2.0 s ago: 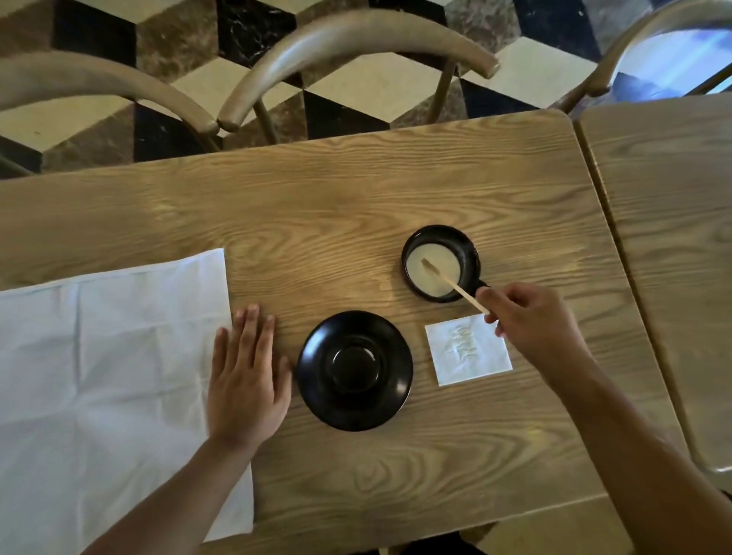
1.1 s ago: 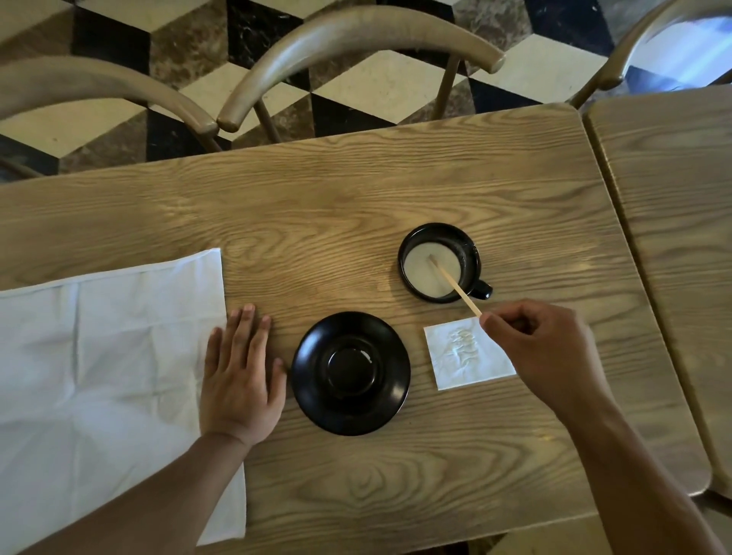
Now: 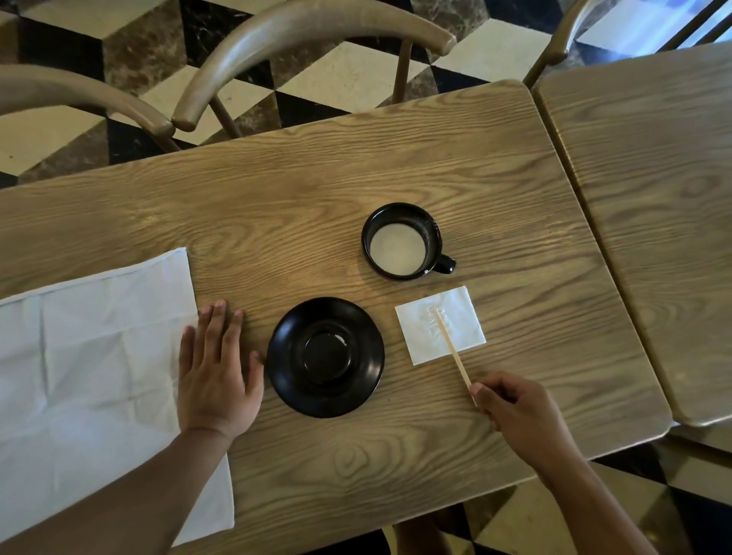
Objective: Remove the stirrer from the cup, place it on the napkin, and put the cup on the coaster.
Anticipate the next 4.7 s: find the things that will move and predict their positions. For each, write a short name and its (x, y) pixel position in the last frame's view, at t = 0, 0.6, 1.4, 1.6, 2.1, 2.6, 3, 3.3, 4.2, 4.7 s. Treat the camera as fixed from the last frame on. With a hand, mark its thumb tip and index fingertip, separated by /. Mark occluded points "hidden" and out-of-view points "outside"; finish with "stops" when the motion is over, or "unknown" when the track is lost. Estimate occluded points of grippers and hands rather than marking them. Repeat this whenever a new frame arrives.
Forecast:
black cup with handle: (401, 240) (401, 240) (401, 240) (401, 240) (401, 240) (400, 239) (381, 250) (359, 272) (320, 351) (319, 351)
right hand: (472, 386)/(470, 397) (468, 385)/(475, 404) (477, 298)/(469, 299) (460, 260)/(449, 258) (448, 257)/(440, 277) (448, 255)/(448, 277) (434, 262)/(434, 285) (409, 277)/(416, 301) (376, 342)/(385, 363) (375, 341)/(384, 360)

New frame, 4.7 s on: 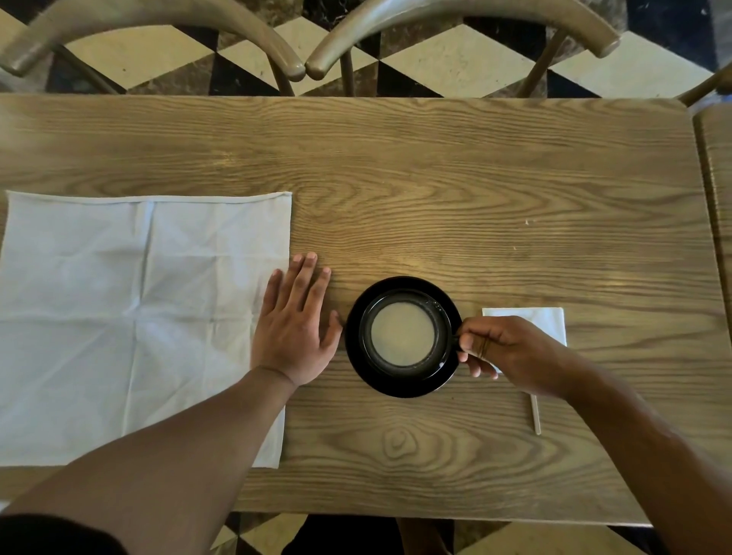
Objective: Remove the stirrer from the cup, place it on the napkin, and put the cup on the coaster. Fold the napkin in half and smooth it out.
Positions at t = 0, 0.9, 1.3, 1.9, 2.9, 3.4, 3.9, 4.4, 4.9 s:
left hand: (329, 308)/(319, 267) (329, 309)/(320, 268) (332, 310)/(320, 269) (342, 470)/(337, 423) outside (59, 514)/(58, 534) (27, 375)/(23, 389) (54, 258)/(61, 221) (65, 257)/(53, 214)
right hand: (461, 337)/(467, 359) (460, 330)/(451, 328) (483, 358)/(468, 346) (437, 489)/(423, 472) outside (172, 506)/(177, 515) (75, 355)/(89, 364) (60, 253)/(83, 227) (83, 252)/(106, 212)

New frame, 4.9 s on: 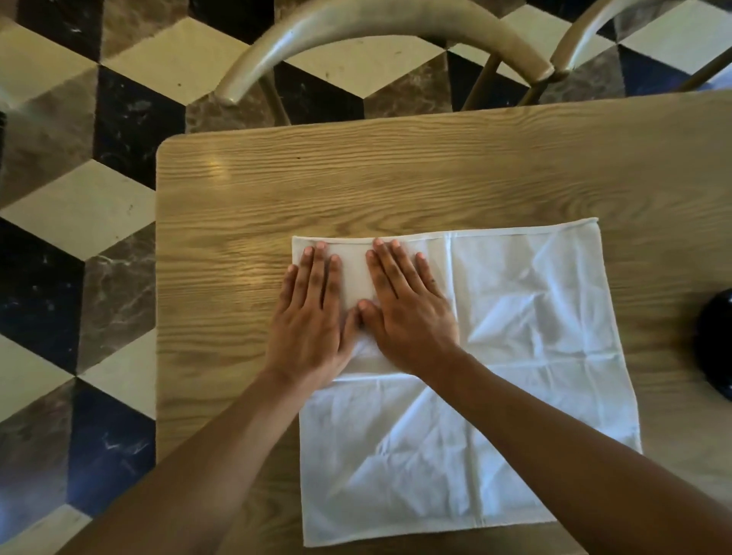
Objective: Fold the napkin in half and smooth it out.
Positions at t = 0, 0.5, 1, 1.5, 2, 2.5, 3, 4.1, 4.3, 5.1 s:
left hand: (351, 304)/(325, 258) (355, 308)/(324, 256) (347, 316)/(318, 269) (354, 345)/(323, 298) (363, 353)/(324, 297) (365, 367)/(346, 315) (361, 371)/(336, 318) (357, 444)/(331, 389) stops
right hand: (373, 296)/(385, 250) (531, 271)/(560, 225) (506, 276)/(531, 232) (374, 339)/(387, 291) (541, 321)/(573, 272) (435, 341)/(448, 294) (465, 347)/(492, 297) (394, 433)/(409, 379) (478, 427)/(501, 373) (369, 438)/(373, 388)

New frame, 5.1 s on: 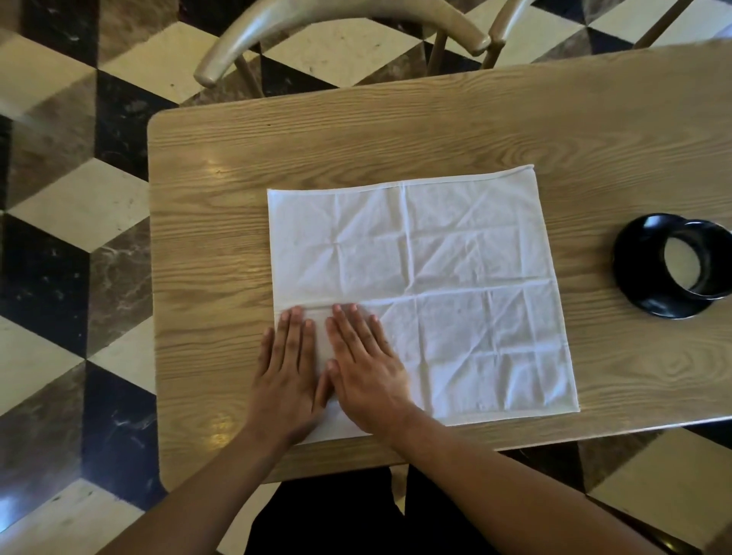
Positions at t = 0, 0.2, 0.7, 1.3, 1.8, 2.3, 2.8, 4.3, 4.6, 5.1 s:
white cloth napkin: (414, 296) (414, 296) (414, 296) (414, 296) (417, 295) (426, 289) (420, 260) (410, 237) (410, 232) (409, 229)
left hand: (327, 365)/(303, 322) (326, 368)/(303, 322) (325, 370)/(302, 322) (308, 439)/(300, 420) (299, 444)/(300, 433) (285, 369)/(275, 382) (268, 254)/(262, 259) (273, 194)/(273, 189) (269, 198)/(268, 194) (296, 224)/(285, 197)
right hand: (335, 358)/(339, 317) (365, 356)/(373, 311) (502, 339)/(526, 294) (564, 398)/(562, 373) (576, 416)/(571, 402) (589, 344)/(587, 342) (574, 223)/(568, 219) (529, 165)/(530, 164) (528, 152)/(529, 153) (400, 187)/(399, 171)

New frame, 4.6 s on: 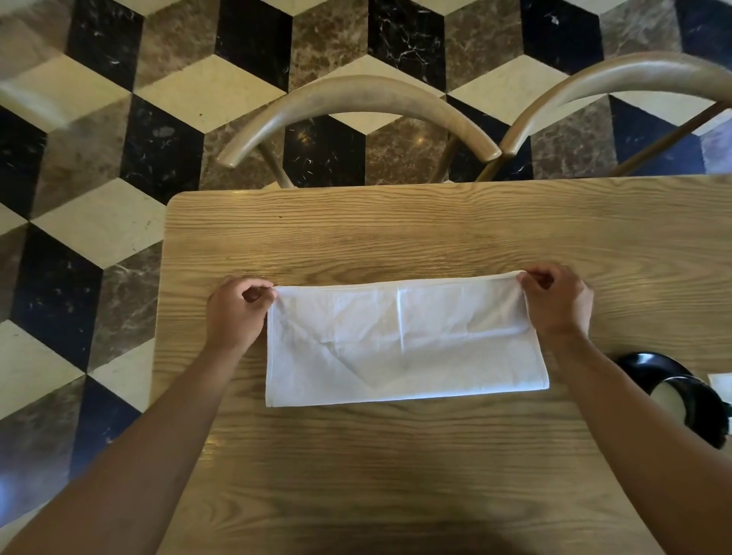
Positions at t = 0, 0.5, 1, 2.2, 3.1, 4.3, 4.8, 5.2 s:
left hand: (272, 290)/(272, 286) (294, 323)/(287, 293) (297, 332)/(283, 295) (300, 338)/(286, 296) (296, 342)/(274, 303) (296, 381)/(278, 339) stops
right hand: (526, 274)/(527, 272) (397, 302)/(398, 282) (313, 330)/(321, 292) (305, 342)/(317, 303) (434, 317)/(455, 279) (480, 351)/(502, 312) (310, 364)/(315, 324) (398, 358)/(414, 314)

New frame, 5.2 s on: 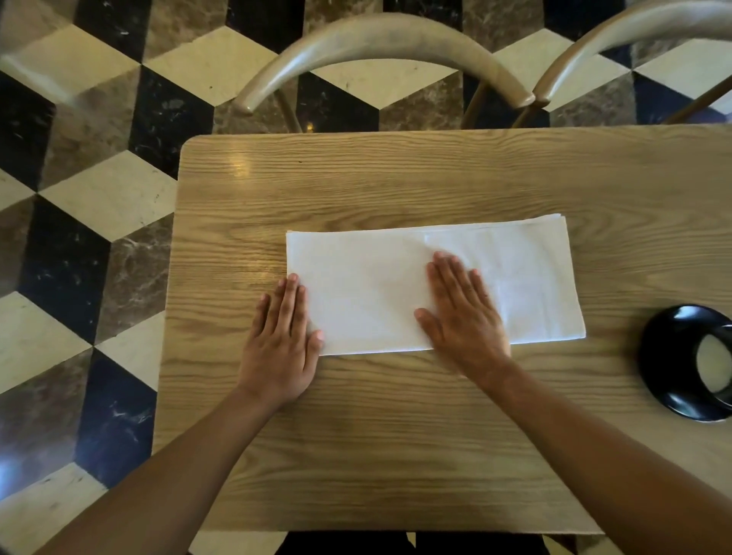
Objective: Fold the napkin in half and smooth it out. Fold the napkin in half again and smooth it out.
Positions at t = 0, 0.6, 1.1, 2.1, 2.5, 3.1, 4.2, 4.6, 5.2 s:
white cloth napkin: (429, 287) (429, 287) (429, 287) (452, 304) (447, 337) (450, 268) (464, 301) (440, 413) (433, 352)
left hand: (314, 333)/(296, 287) (318, 332)/(298, 287) (470, 343)/(472, 331) (581, 349)/(570, 344) (586, 424)/(577, 413) (440, 180)/(438, 190) (381, 403)/(394, 369) (374, 534)/(377, 552) (371, 334)/(367, 338)
right hand: (423, 309)/(439, 265) (523, 297)/(530, 268) (583, 357)/(573, 325) (599, 368)/(590, 328) (591, 380)/(588, 371) (667, 207)/(656, 225) (627, 355)/(641, 357) (548, 506)/(556, 516) (506, 331)/(504, 338)

